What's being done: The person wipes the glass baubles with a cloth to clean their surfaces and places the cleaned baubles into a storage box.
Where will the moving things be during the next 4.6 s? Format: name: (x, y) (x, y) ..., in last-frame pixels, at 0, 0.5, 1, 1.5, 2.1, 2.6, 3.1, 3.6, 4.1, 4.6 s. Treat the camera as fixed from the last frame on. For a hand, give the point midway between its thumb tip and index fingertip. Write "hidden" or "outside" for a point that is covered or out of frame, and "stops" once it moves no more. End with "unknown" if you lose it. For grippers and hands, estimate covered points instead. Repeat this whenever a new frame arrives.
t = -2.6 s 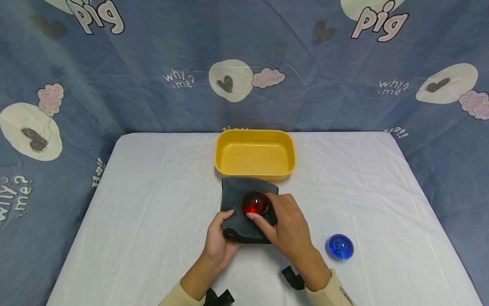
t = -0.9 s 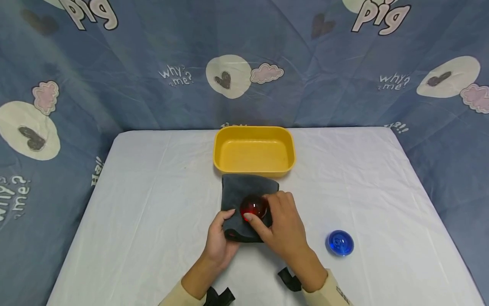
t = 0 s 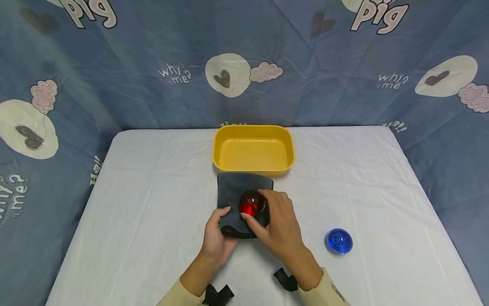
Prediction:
right hand: (244, 202) (247, 200) (243, 197) (246, 195) (248, 196) (247, 195) (250, 195) (245, 196) (251, 196) (243, 193)

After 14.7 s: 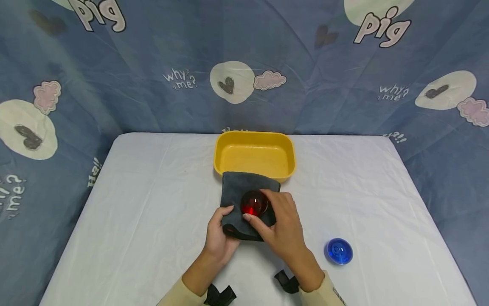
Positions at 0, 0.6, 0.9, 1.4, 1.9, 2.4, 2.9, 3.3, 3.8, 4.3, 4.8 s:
red glass bauble: (254, 204) (253, 204) (251, 203) (252, 203) (248, 208) (246, 210) (246, 207) (248, 210) (248, 209) (251, 211) (248, 208)
right hand: (245, 203) (246, 201) (244, 201) (245, 202) (242, 206) (238, 206) (238, 206) (242, 206) (239, 208) (244, 213) (240, 208)

